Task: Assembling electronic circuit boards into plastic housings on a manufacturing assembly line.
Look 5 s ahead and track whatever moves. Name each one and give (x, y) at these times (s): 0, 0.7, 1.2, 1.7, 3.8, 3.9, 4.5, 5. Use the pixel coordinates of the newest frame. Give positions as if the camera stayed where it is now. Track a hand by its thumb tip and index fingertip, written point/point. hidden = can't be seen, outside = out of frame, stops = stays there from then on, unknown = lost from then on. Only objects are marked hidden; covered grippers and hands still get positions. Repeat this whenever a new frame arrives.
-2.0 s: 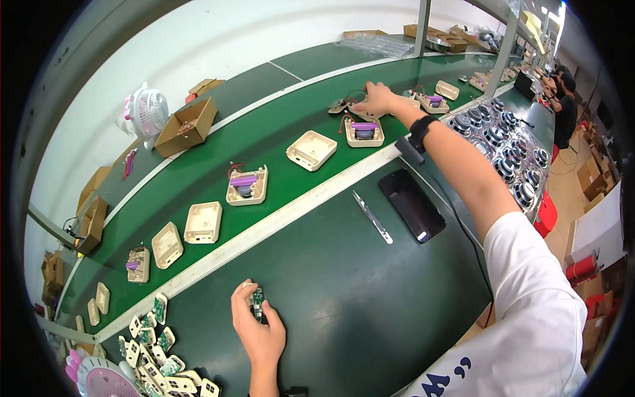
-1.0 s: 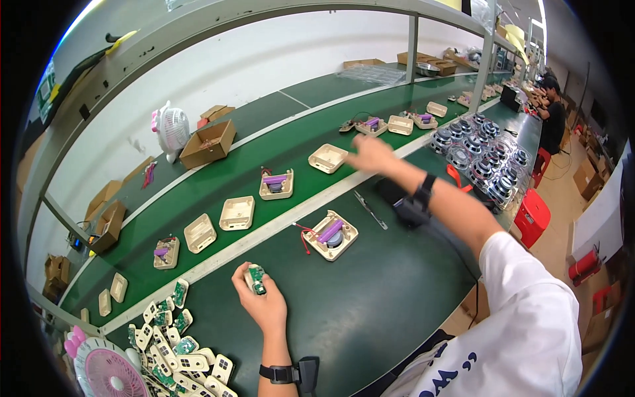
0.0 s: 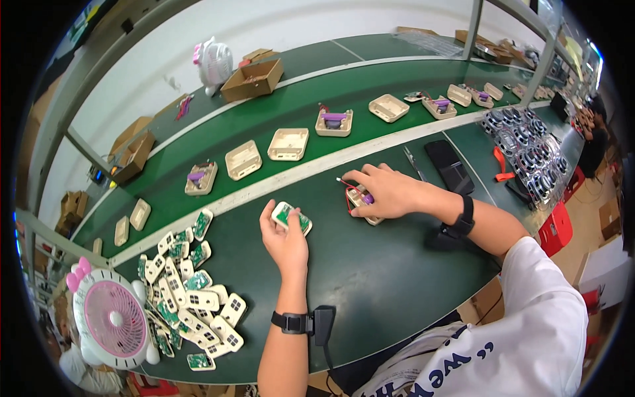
beige housing with purple battery and speaker: (368, 202) (382, 226) stops
green circuit board on cream panel: (292, 218) (309, 213) (315, 219) (308, 208) (331, 205) (333, 206) (333, 211) (331, 221)
left hand: (291, 211)/(274, 201) (310, 207)/(299, 194) (312, 211)/(304, 201) (303, 212)/(294, 213) (342, 209)/(326, 199) (343, 210)/(326, 198) (344, 216)/(331, 204) (341, 223)/(326, 210)
right hand: (356, 213)/(346, 176) (341, 213)/(343, 215) (340, 211)/(341, 206) (340, 220)/(341, 214) (348, 197)/(348, 194) (350, 197)/(351, 195) (351, 203)/(357, 194) (345, 209)/(361, 192)

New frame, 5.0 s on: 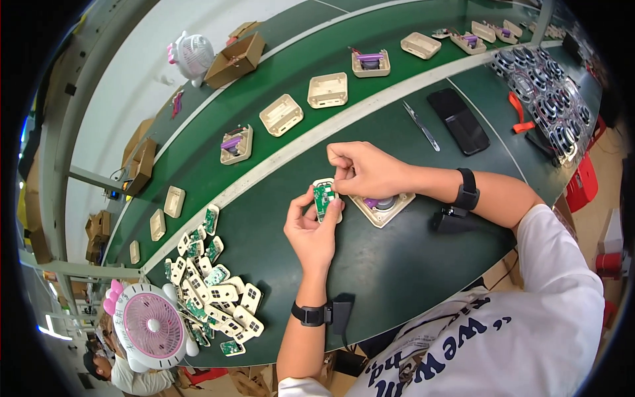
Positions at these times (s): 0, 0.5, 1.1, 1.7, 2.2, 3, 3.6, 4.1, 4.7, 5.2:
beige housing with purple battery and speaker: (382, 201) (382, 201) (382, 201) (382, 201) (382, 201) (382, 201) (382, 201) (382, 201) (322, 187) (250, 140)
green circuit board on cream panel: (325, 199) (314, 195) (316, 191) (322, 193) (322, 195) (322, 196) (322, 199) (333, 181) (304, 195) (231, 148)
left hand: (336, 201)/(319, 189) (320, 199)/(305, 181) (321, 195)/(304, 180) (328, 197)/(311, 180) (330, 199)/(313, 179) (329, 200)/(312, 181) (329, 201)/(313, 184) (338, 188)/(323, 173) (209, 273)/(184, 280) (205, 272)/(186, 269)
right hand: (338, 185)/(351, 166) (344, 178)/(349, 178) (344, 186)/(344, 187) (347, 191)/(344, 189) (347, 192)/(344, 188) (345, 193)/(344, 187) (343, 191)/(342, 188) (352, 165)/(352, 155) (314, 204)/(294, 161) (233, 154)/(236, 129)

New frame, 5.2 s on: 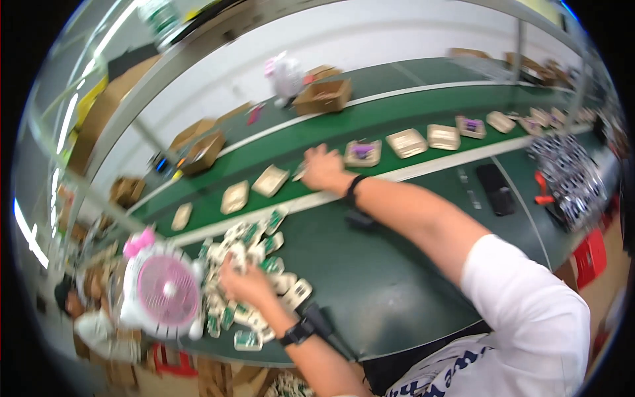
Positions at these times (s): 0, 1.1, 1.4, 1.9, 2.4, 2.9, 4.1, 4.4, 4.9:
beige housing with purple battery and speaker: (323, 170) (343, 166) stops
beige housing with purple battery and speaker: (471, 126) (460, 134) (457, 136) (424, 223) (429, 228) stops
green circuit board on cream panel: (300, 172) (315, 163) stops
green circuit board on cream panel: (238, 259) (359, 219) (360, 213) (355, 222) (361, 223) (368, 222) (374, 224) (375, 226) (368, 223)
left hand: (245, 267)/(227, 256) (357, 215)/(351, 205) (367, 211)/(352, 203) (355, 219)/(341, 212) (361, 221)/(346, 212) (371, 223)/(355, 207) (381, 229)/(369, 214) (382, 231)/(372, 215) (371, 225)/(361, 211)

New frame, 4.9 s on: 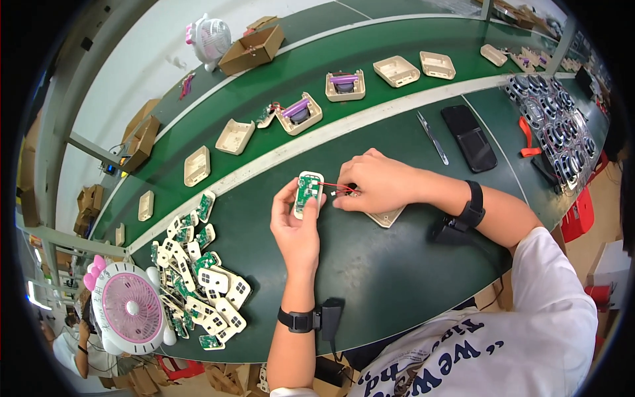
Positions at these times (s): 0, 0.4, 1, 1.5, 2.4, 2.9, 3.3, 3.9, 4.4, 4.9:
beige housing with purple battery and speaker: (383, 200) (383, 200) (383, 200) (383, 200) (383, 200) (383, 200) (383, 200) (429, 72) (495, 60) (500, 61)
beige housing with purple battery and speaker: (345, 85) (345, 85) (345, 85) (345, 85) (345, 85) (345, 85) (345, 85) (345, 85) (345, 85) (388, 73)
green circuit board on cream panel: (309, 195) (317, 192) (329, 196) (326, 195) (330, 195) (340, 193) (343, 203) (389, 78) (475, 49) (478, 46)
green circuit board on cream panel: hidden hidden hidden hidden hidden hidden hidden (205, 238) (339, 204) (336, 199)
left hand: (313, 196)/(299, 179) (318, 196)/(308, 185) (337, 201)/(316, 179) (336, 202)/(316, 175) (340, 204)/(322, 178) (352, 204)/(336, 176) (290, 204)/(256, 186) (208, 249)/(196, 233) (330, 193)/(336, 186) (328, 186)/(333, 180)
right hand: (344, 199)/(351, 192) (347, 186)/(348, 193) (348, 190)/(350, 187) (350, 191)/(349, 187) (349, 191)/(348, 189) (363, 190)/(360, 191) (373, 181)/(366, 156) (416, 95)/(410, 58) (480, 60)/(496, 51) (369, 79)/(387, 60)

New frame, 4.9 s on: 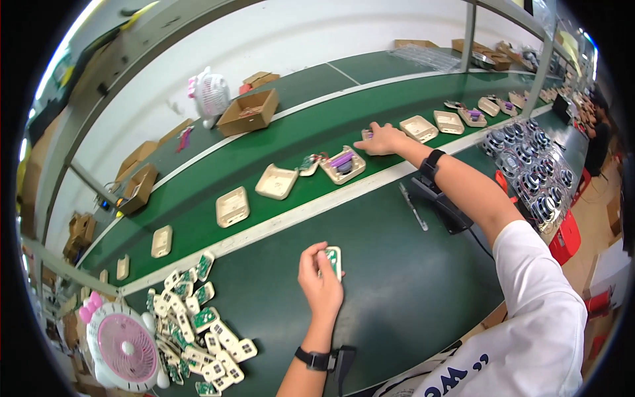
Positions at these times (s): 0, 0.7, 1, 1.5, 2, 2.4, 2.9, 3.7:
beige housing with purple battery and speaker: (378, 140) (353, 277) (372, 266) stops
green circuit board on cream panel: (331, 264) (281, 263) (295, 265) (302, 263) (303, 270) (299, 278) (304, 281) (310, 283)
left hand: (324, 252)/(328, 246) (286, 261)/(267, 254) (299, 262)/(282, 251) (307, 263)/(285, 249) (312, 272)/(290, 254) (309, 276)/(292, 255) (312, 277)/(297, 262) (321, 276)/(302, 269)
right hand: (360, 146)/(376, 125) (361, 280)/(347, 237) (337, 260)/(359, 245) (335, 258)/(333, 257) (324, 269)/(322, 267) (324, 272)/(324, 268) (328, 274)/(330, 271) (331, 276)/(335, 273)

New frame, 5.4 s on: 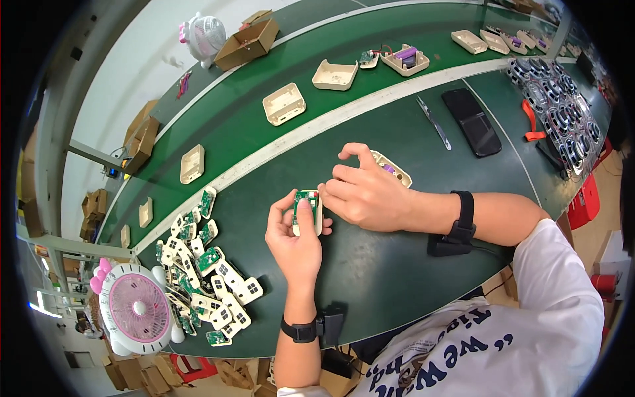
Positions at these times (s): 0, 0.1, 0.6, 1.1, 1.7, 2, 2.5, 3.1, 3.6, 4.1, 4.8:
beige housing with purple battery and speaker: (386, 176) (386, 176) (386, 176) (386, 176) (386, 176) (386, 176) (386, 176) (386, 176) (386, 176) (350, 213) (277, 166)
green circuit board on cream panel: (308, 211) (307, 211) (311, 203) (315, 201) (311, 186) (315, 180) (317, 181) (317, 183) (322, 186) (318, 180) (278, 167)
left hand: (304, 200)/(299, 193) (304, 201)/(299, 191) (310, 201)/(297, 184) (314, 200)/(302, 184) (311, 186)/(297, 172) (314, 179)/(302, 166) (317, 180)/(306, 166) (318, 183)/(308, 169) (326, 184)/(316, 173) (326, 178)/(310, 164) (289, 169)/(263, 169)
right hand: (337, 201)/(330, 192) (333, 200)/(327, 192) (324, 187)/(330, 186) (325, 184)/(331, 184) (344, 179)/(346, 177) (343, 181)/(344, 181) (341, 183)/(344, 183) (337, 185)/(340, 183) (341, 186)/(343, 181) (371, 200)/(365, 158) (289, 156)/(282, 110)

